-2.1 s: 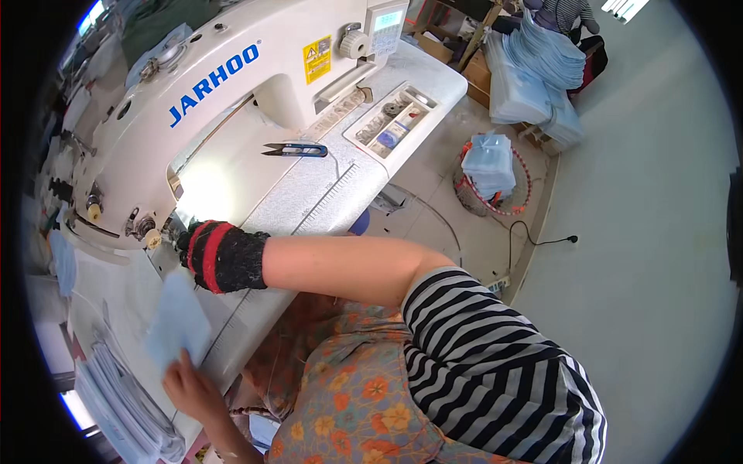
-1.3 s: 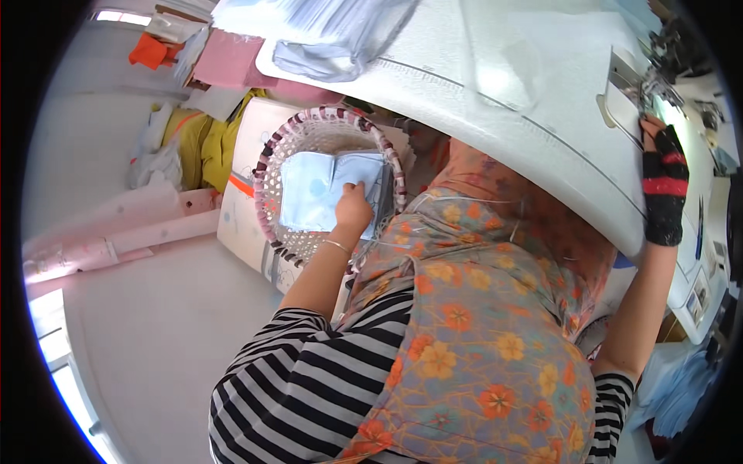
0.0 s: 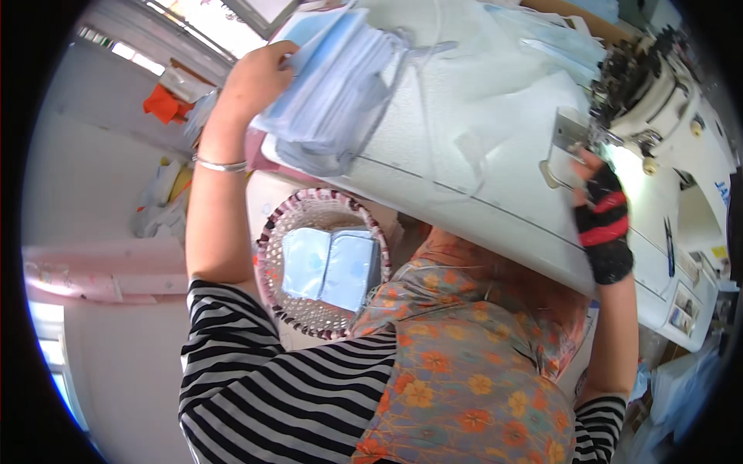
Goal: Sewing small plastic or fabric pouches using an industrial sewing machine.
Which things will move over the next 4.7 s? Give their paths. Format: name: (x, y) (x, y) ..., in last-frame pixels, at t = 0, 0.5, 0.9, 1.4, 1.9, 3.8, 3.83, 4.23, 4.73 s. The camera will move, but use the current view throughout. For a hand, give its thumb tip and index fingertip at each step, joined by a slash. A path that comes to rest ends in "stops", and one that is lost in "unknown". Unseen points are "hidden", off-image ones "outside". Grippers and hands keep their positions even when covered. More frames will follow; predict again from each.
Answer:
blue plastic pouch with cartoon print: (319, 49) (418, 47) (511, 181) (511, 203) (500, 199) (516, 199) (517, 196) (528, 198) (535, 189)
translucent plastic offcut: (482, 122) (541, 41) (515, 63) stops
left hand: (286, 70)/(291, 52) (377, 132)/(421, 87) (534, 237)/(539, 214) (549, 184)/(555, 166) (546, 138)/(554, 121) (569, 188)/(579, 161) (569, 186)/(579, 159) (577, 191)/(583, 157) (564, 190)/(575, 162)
right hand: (581, 186)/(573, 156) (517, 72)/(516, 54) (576, 219)/(565, 193) (563, 214)/(570, 188) (554, 210)/(551, 191) (586, 192)/(584, 168) (586, 191)/(584, 167) (590, 197)/(588, 172) (581, 210)/(575, 194)

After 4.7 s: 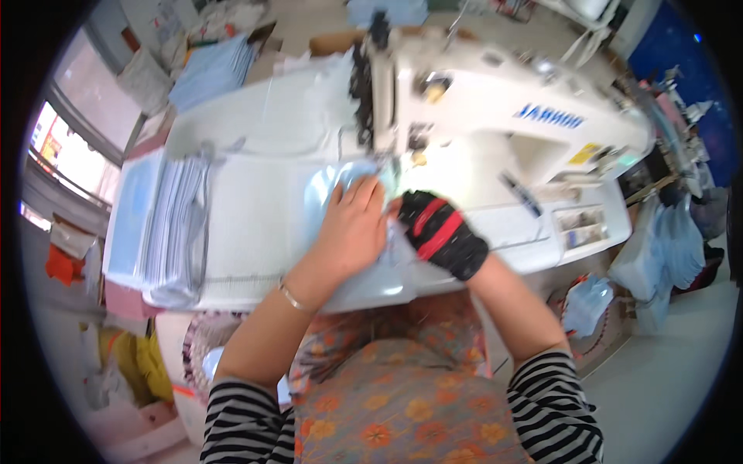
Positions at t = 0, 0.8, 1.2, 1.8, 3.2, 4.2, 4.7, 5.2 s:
blue plastic pouch with cartoon print: (354, 232) (352, 230) (355, 233) (347, 229) (348, 212) (338, 145) (318, 153) (324, 207)
left hand: (381, 217)/(378, 187) (320, 229)/(325, 205) (338, 236)/(330, 209) (293, 309)/(296, 292) (380, 270)/(391, 244) (357, 189)/(373, 173) (355, 190)/(355, 187) (383, 211)/(382, 181)
right hand: (407, 223)/(394, 214) (416, 238)/(398, 222) (426, 251)/(394, 242) (421, 266)/(401, 264) (415, 212)/(388, 200) (408, 210)/(386, 190) (410, 206)/(389, 186) (413, 213)/(394, 195)

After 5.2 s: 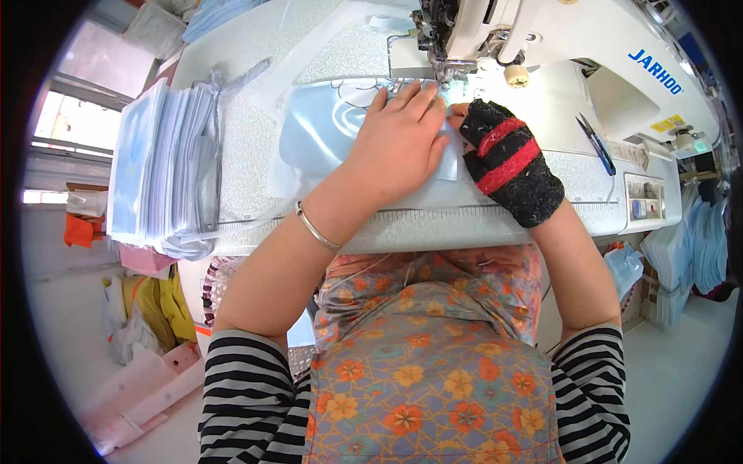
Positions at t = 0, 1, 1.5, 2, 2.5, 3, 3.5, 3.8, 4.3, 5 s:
blue plastic pouch with cartoon print: (366, 130) (365, 122) (373, 125) (360, 120) (357, 77) (357, 72) (363, 134) (386, 163) (410, 161) (393, 82)
translucent plastic offcut: (308, 58) outside (296, 24) stops
left hand: (440, 138)/(440, 102) outside (385, 92)/(398, 75) (424, 153)/(436, 138) (414, 114)/(430, 103) (411, 110)/(435, 96) (384, 109)/(405, 98) (432, 151)/(429, 102) (444, 168)/(439, 120) (416, 123)/(434, 106)
right hand: (475, 144)/(454, 121) (473, 147)/(451, 126) (469, 145)/(451, 126) (475, 153)/(451, 128) (473, 136)/(450, 114) (473, 134)/(448, 113) (469, 129)/(452, 113) (471, 128)/(455, 114) (475, 136)/(451, 113) (467, 145)/(448, 118)

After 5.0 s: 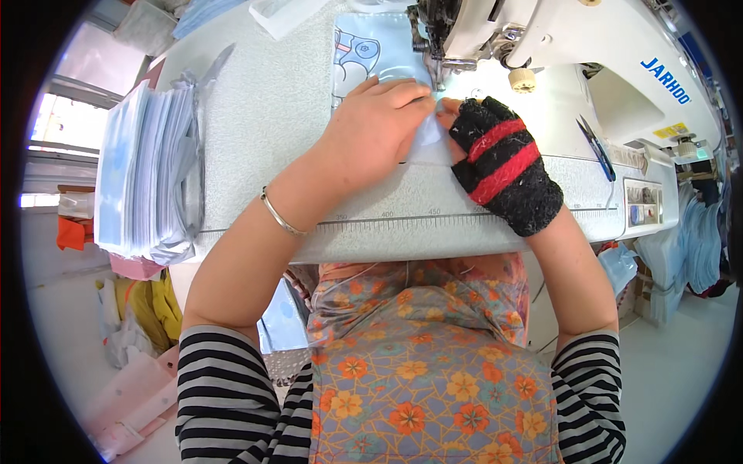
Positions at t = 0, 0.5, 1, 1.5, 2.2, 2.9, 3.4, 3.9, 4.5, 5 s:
blue plastic pouch with cartoon print: (385, 81) (373, 66) (354, 83) (355, 93) (337, 63) (239, 313) (226, 342) stops
blue plastic pouch with round mark: (118, 166) (118, 166) (118, 166) (118, 166) (118, 166) (118, 166) (118, 166) (126, 135) (126, 138) (127, 132)
left hand: (410, 124)/(428, 106) (408, 119)/(425, 95) (417, 136)/(425, 103) (429, 153)/(434, 123) (376, 89)/(383, 66) (256, 329)/(246, 307) (136, 258)/(117, 250) (125, 174)/(121, 174) (130, 179)/(126, 173) (123, 175)/(120, 178)
right hand: (463, 147)/(443, 119) (452, 149)/(440, 112) (454, 145)/(443, 112) (464, 138)/(448, 115) (465, 129)/(451, 113) (485, 103)/(471, 95) (488, 112)/(476, 101) (482, 122)/(466, 111) stops

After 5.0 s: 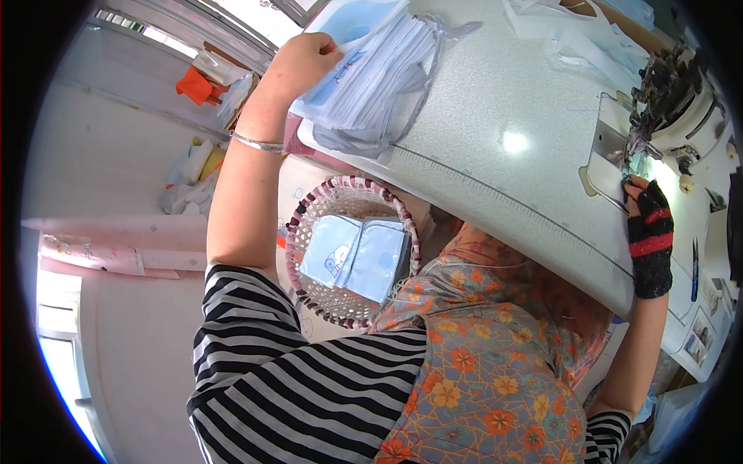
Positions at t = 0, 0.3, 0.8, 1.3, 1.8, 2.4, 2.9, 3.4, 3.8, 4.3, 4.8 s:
blue plastic pouch with round mark: (356, 26) (353, 24) (540, 157) (556, 218) (554, 215) (547, 212) (550, 211) (560, 205) (566, 200) (580, 170) (590, 120)
left hand: (339, 54)/(328, 55) (326, 49)/(328, 40) (542, 184)/(553, 167) (596, 210)/(601, 196) (594, 204)/(606, 184) (599, 164)/(598, 159) (595, 210)/(610, 187) (606, 199)/(616, 174) (607, 197)/(619, 168) (592, 225)/(612, 197) (595, 173)/(613, 171)
right hand: (632, 202)/(628, 186) (631, 201)/(627, 186) (636, 207)/(633, 188) (610, 255)/(607, 229) (611, 251)/(607, 229) (607, 252)/(606, 228) (621, 234)/(616, 212) (626, 208)/(622, 180) (624, 216)/(620, 196) (623, 221)/(618, 196) (624, 214)/(620, 183)

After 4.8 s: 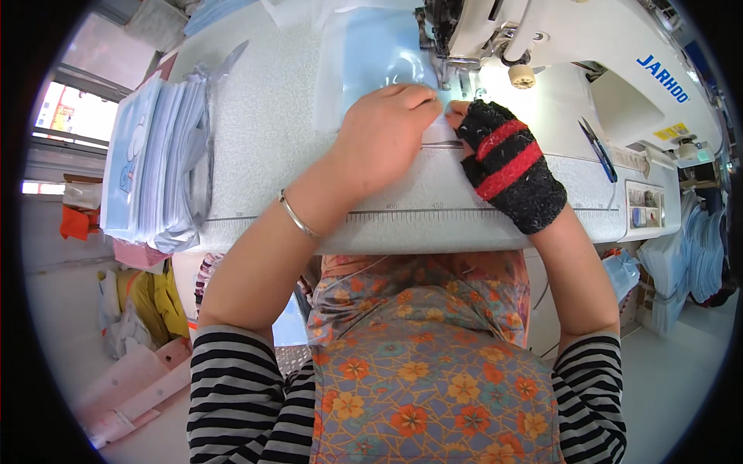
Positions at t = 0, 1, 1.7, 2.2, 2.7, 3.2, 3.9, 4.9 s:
blue plastic pouch with round mark: (383, 72) (380, 54) (354, 129) (361, 128) (356, 130) (359, 128) (362, 138) (353, 77)
translucent plastic offcut: (339, 21) (339, 21) (339, 21) (253, 111) hidden hidden hidden hidden
left hand: (413, 125)/(434, 109) (404, 105)/(429, 93) (425, 132)/(432, 107) (266, 72)/(260, 48) outside (417, 133)/(431, 104) (430, 151)/(438, 122) (411, 107)/(430, 96)
right hand: (474, 145)/(450, 117) (469, 137)/(448, 113) (469, 142)/(449, 120) (476, 147)/(448, 126) (474, 154)/(451, 132) (471, 148)/(450, 126) (469, 149)/(449, 129) (471, 140)/(446, 113)

